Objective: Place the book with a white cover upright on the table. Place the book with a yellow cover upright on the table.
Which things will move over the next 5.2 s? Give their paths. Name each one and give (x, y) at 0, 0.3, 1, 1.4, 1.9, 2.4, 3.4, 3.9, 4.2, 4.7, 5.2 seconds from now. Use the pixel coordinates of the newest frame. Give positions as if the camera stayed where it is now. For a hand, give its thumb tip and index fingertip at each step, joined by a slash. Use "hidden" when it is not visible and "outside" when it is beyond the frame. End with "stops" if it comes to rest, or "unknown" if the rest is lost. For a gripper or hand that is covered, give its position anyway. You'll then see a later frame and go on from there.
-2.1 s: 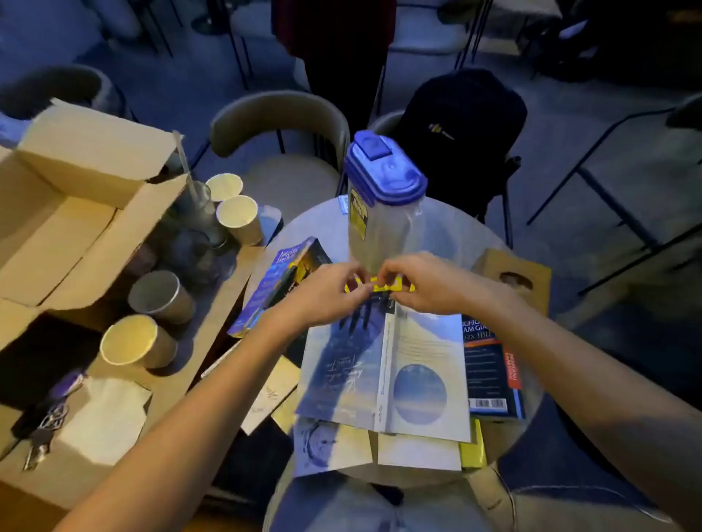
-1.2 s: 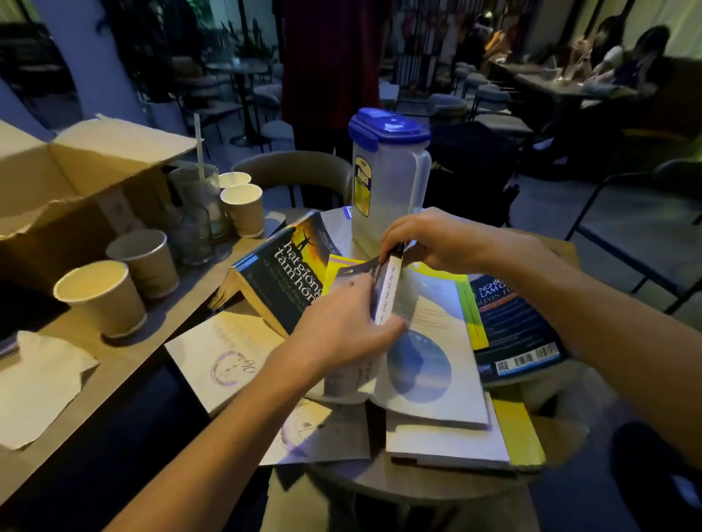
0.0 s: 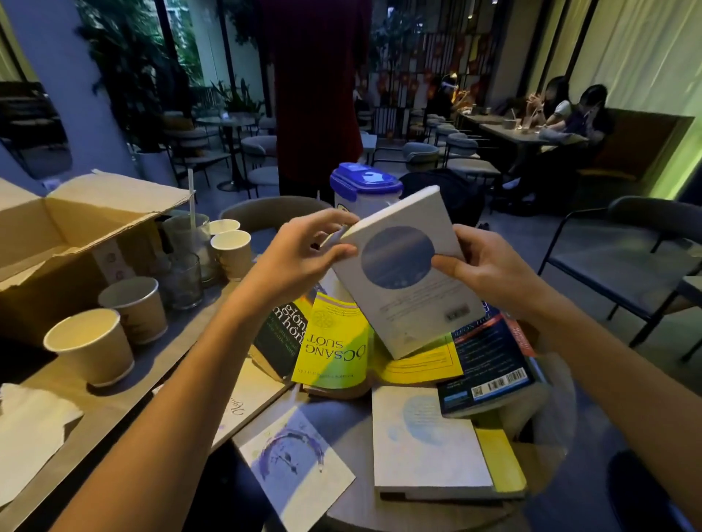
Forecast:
white book with blue circle: (408, 272) (424, 263) (482, 203) (446, 222) (430, 218) (419, 236) (424, 224) (425, 233) (425, 236) (418, 233) (418, 233)
clear pitcher with blue lid: (364, 197) (364, 197) (364, 197) (364, 197) (364, 197) (367, 217) (368, 216) (370, 215) (369, 213) (368, 220) (368, 220)
left hand: (354, 245)/(358, 224) (379, 230)/(374, 195) (482, 232)/(451, 197) (447, 278)/(436, 228) (422, 280)/(424, 226) (392, 250)/(383, 253) (398, 239)/(409, 231) (405, 245)/(414, 225) (396, 250)/(408, 238) (384, 302)/(371, 305) (373, 320)/(373, 324)
right hand: (435, 260)/(428, 247) (443, 230)/(437, 218) (487, 174)/(492, 185) (445, 217)/(451, 225) (425, 221)/(435, 229) (422, 217)/(429, 224) (407, 234)/(438, 197) (408, 239)/(440, 201) (412, 240)/(435, 215) (385, 302)/(381, 297) (384, 319)/(360, 308)

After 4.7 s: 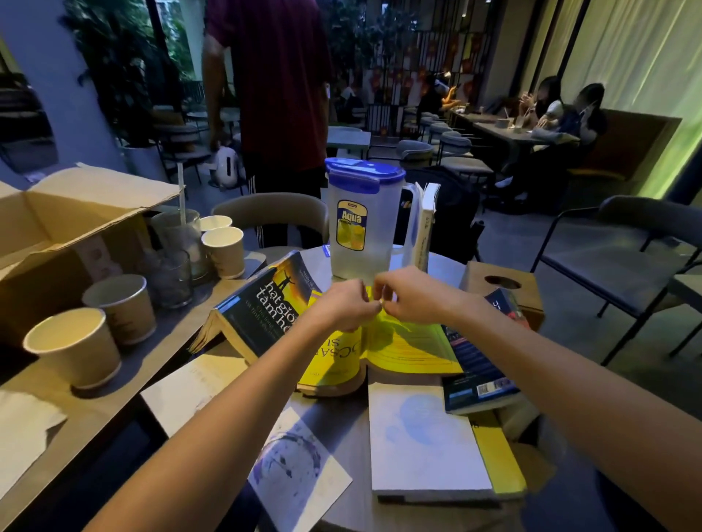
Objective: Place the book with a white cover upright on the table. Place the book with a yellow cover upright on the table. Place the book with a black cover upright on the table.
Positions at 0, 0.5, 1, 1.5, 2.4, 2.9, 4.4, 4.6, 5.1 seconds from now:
yellow Sang Suot book: (371, 346) (370, 351) (370, 289) (423, 272) (444, 258) (435, 251) (455, 220) stops
black Napoleon Hill book: (483, 362) (483, 362) (483, 362) (483, 362) (483, 362) (483, 362) (494, 359) (491, 320) (465, 240)
left hand: (381, 300)/(368, 303) (371, 319)/(371, 323) (343, 269)/(348, 260) (408, 254)/(400, 207) (444, 280)/(443, 252) (427, 272)/(416, 275) (535, 328)/(502, 335) (529, 306)/(503, 297) (480, 262)/(461, 245)
right hand: (382, 300)/(378, 296) (382, 318)/(357, 307) (393, 278)/(405, 275) (433, 230)/(454, 254) (436, 240)/(439, 249) (421, 262)/(430, 233) (497, 288)/(508, 301) (497, 245)/(508, 249) (477, 196)/(496, 194)

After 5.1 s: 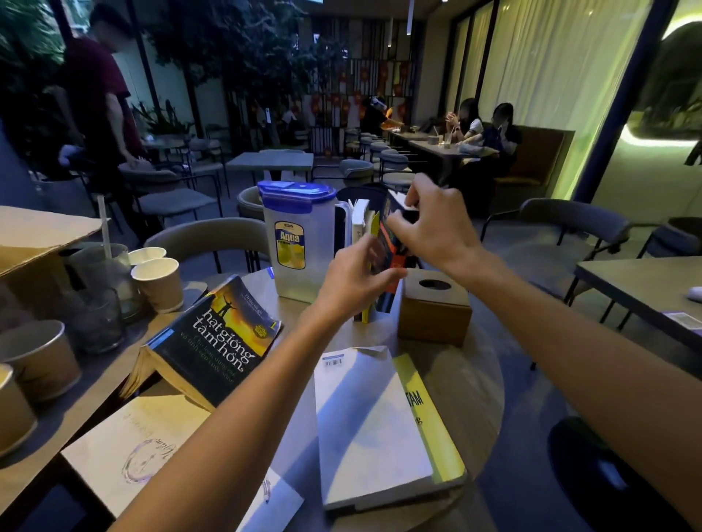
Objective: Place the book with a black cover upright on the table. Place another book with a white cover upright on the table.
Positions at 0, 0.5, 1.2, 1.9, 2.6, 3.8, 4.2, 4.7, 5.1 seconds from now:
black Napoleon Hill book: (389, 250) (380, 282) (372, 271) (378, 292) stops
white book with pale blue spot: (369, 422) (369, 422) (369, 422) (369, 422) (369, 415) (384, 272) (382, 255) (389, 247) (389, 267)
left hand: (406, 269)/(389, 255) (373, 300)/(378, 296) (367, 288)/(356, 287) (360, 311)/(343, 322) (351, 358)/(342, 353) (378, 243)/(369, 233) (383, 236)/(371, 232) (390, 225)/(378, 223) (394, 250)/(383, 249)
right hand: (395, 209)/(411, 206) (376, 258)/(388, 250) (365, 272)/(382, 233) (359, 309)/(371, 304) (371, 340)/(365, 343) (410, 211)/(387, 210) (410, 197)/(385, 192) (405, 284)/(393, 279) (404, 224)/(404, 226)

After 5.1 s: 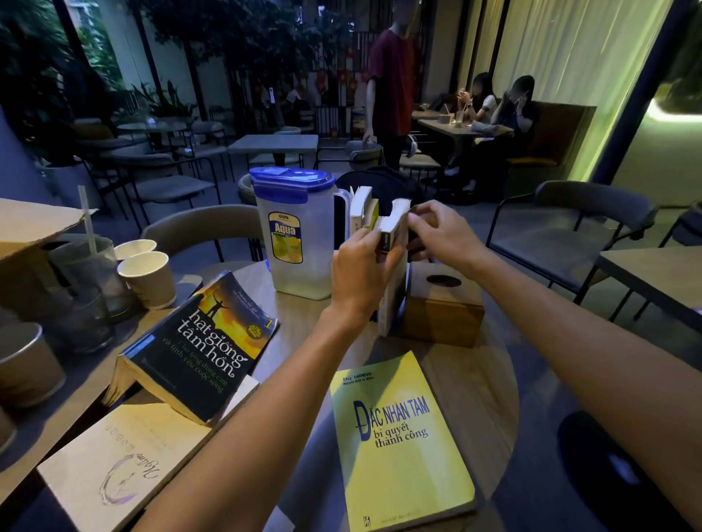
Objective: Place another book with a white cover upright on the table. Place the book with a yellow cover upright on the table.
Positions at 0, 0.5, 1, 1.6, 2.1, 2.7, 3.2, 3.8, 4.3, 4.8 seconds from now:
yellow Dac Nhan Tam book: (400, 441) (400, 441) (400, 441) (400, 441) (399, 468) (400, 475) (394, 331) (412, 246) (425, 242) (415, 257)
left hand: (398, 245)/(385, 244) (396, 281)/(379, 262) (391, 278)/(373, 280) (388, 301)/(372, 309) (383, 409)/(368, 363) (370, 405)/(354, 372) (370, 258)/(371, 254) (405, 232)/(393, 223) (431, 255)/(420, 242) (417, 267)/(407, 258)
right hand: (410, 215)/(410, 216) (392, 216)/(399, 206) (394, 205)/(396, 196) (411, 198)/(409, 200) (388, 398)/(381, 360) (384, 400)/(377, 365) (429, 253)/(417, 249) (444, 181)/(417, 171) (427, 206)/(416, 201) (422, 225)/(405, 220)

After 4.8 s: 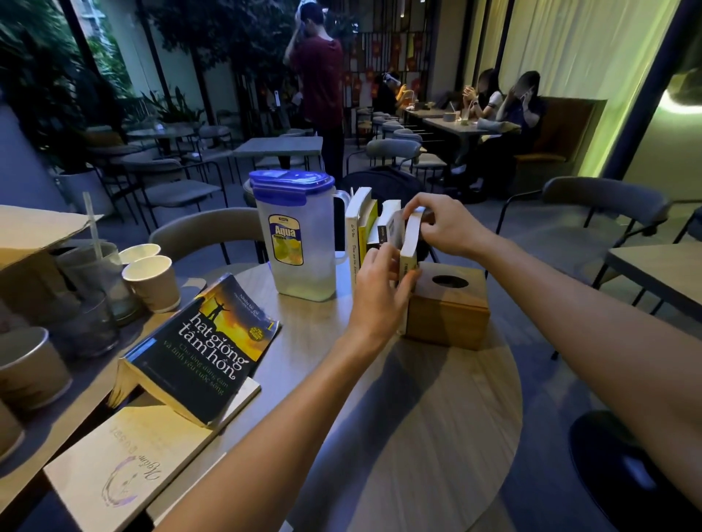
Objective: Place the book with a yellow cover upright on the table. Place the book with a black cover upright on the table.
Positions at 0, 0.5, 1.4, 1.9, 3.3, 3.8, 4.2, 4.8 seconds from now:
yellow Dac Nhan Tam book: (411, 258) (406, 271) (396, 262) stops
black Hat Giong Tam Hon book: (200, 351) (200, 351) (200, 351) (202, 357) (419, 239) (424, 223) (426, 222) (421, 255)
wooden tissue box: (448, 305) (448, 305) (448, 305) (448, 305) (448, 305) (452, 312) (453, 314) (461, 312)
left hand: (416, 268)/(406, 259) (404, 289)/(396, 287) (321, 266)/(311, 277) (206, 330)/(182, 321) (413, 257)/(410, 216) (419, 250)/(408, 210) (417, 245)/(410, 210) (419, 284)/(407, 253)
right hand: (421, 225)/(405, 220) (415, 237)/(413, 206) (331, 226)/(314, 223) (239, 313)/(229, 292) (451, 167)/(432, 155) (423, 265)/(426, 261) (435, 300)/(428, 278) (426, 254)/(420, 245)

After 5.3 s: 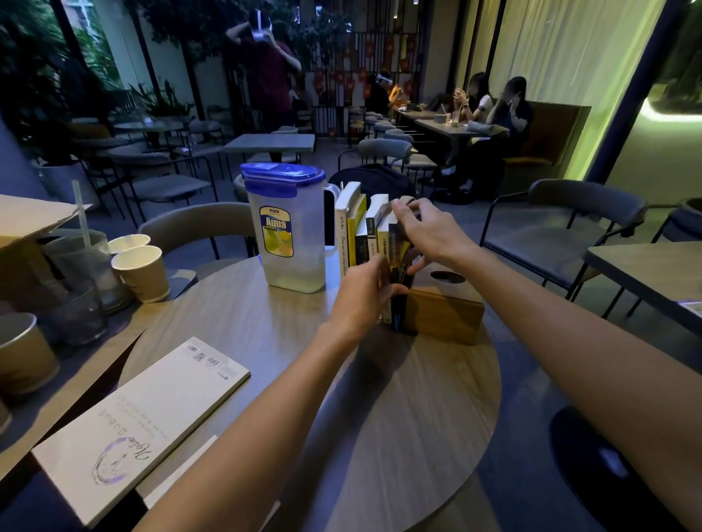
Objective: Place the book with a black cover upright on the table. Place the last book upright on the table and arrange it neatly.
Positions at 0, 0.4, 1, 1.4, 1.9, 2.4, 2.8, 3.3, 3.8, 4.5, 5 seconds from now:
white book with blue circle: (343, 230) (343, 230) (343, 230) (343, 230) (343, 230) (343, 230) (343, 230) (343, 230) (343, 230) (343, 230) (343, 245)
yellow Sang Suot book: (354, 233) (354, 233) (354, 233) (354, 233) (354, 233) (354, 233) (354, 233) (354, 233) (354, 233) (354, 233) (353, 251)
black Hat Giong Tam Hon book: (399, 263) (398, 262) (351, 286) stops
white book with purple ring: (143, 426) (143, 426) (143, 426) (143, 431) (174, 397) (266, 335) (360, 257) (408, 237) (414, 253) (410, 256) (408, 255)
left hand: (403, 286)/(394, 269) (404, 278)/(390, 268) (255, 318)/(240, 319) (201, 396)/(169, 352) (213, 334)/(195, 321) (256, 289)/(260, 288) (334, 232)/(327, 229) (405, 241)/(398, 224) (416, 271)/(407, 260) (363, 278)/(334, 239) (365, 282)/(346, 233)
right hand: (398, 200)/(404, 209) (399, 201)/(403, 208) (263, 295)/(263, 295) (199, 382)/(227, 360) (237, 337)/(237, 322) (309, 255)/(309, 246) (399, 182)/(390, 168) (438, 175)/(420, 164) (433, 209)/(416, 203) (402, 292)/(416, 263) (389, 289)/(413, 261)

